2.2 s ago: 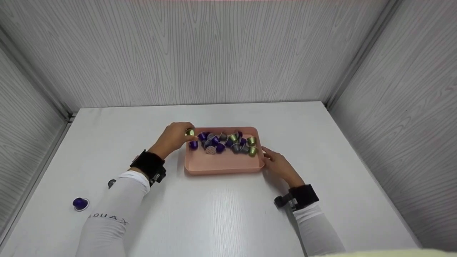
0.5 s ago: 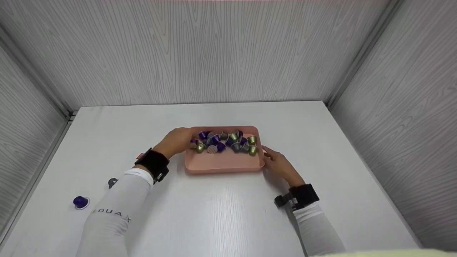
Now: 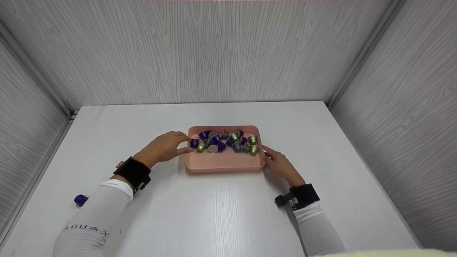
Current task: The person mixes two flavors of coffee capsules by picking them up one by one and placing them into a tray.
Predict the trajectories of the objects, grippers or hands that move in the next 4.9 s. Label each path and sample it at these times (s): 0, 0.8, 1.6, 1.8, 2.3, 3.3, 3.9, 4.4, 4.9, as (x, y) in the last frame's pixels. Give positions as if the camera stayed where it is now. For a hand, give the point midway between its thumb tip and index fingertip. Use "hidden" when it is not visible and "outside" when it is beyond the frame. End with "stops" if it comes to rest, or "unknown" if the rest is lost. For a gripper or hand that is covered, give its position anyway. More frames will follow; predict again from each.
green coffee capsule: hidden (129, 191) hidden hidden hidden (132, 189) (135, 182) (152, 169) (166, 156)
left hand: (189, 143) (167, 153) (148, 174) (145, 178) (141, 184) (131, 189) (137, 180) (151, 169) (165, 156)

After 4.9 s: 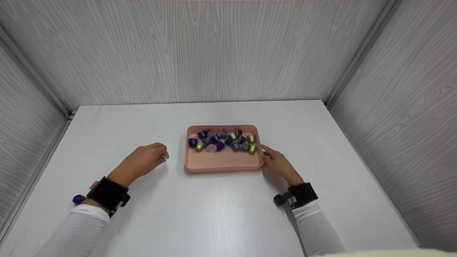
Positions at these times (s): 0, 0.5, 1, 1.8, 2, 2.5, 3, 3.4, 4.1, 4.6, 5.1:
green coffee capsule: (164, 156) (180, 148) (199, 143) (204, 150) stops
left hand: (164, 155) (181, 148) (199, 142) (205, 147) (205, 147) (196, 144) (186, 147) (168, 151) (135, 164) (125, 175) (116, 181)

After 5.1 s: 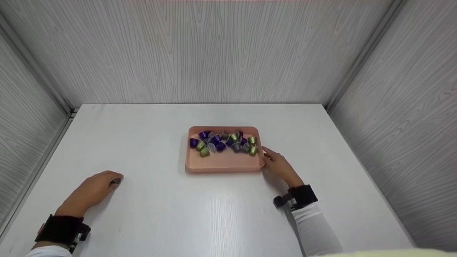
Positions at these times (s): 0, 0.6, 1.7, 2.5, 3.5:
gray coffee capsule: (116, 181) (122, 173) (158, 149) (190, 137) (228, 140)
left hand: (118, 179) (123, 171) (158, 148) (191, 136) (229, 136)

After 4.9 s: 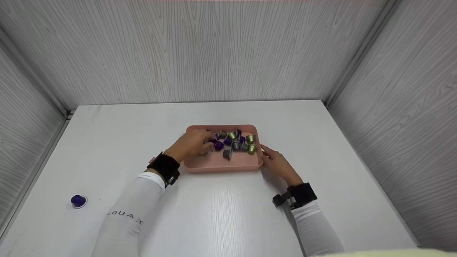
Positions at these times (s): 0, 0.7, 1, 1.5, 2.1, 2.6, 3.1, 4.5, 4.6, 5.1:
purple coffee capsule: (78, 201) (78, 201) (78, 201) (78, 201) (78, 201) (78, 201) (85, 194) (137, 155) (141, 152) (164, 141)
left hand: (210, 140) (185, 143) (170, 143) (140, 155) (106, 178) (94, 193) (90, 193) (141, 155) (145, 152) (168, 140)

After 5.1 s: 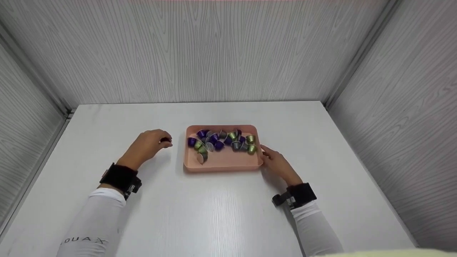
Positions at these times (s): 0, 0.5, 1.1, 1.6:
purple coffee capsule: (165, 140) (188, 135) (212, 136) (224, 138)
left hand: (169, 140) (191, 134) (215, 135) (225, 138)

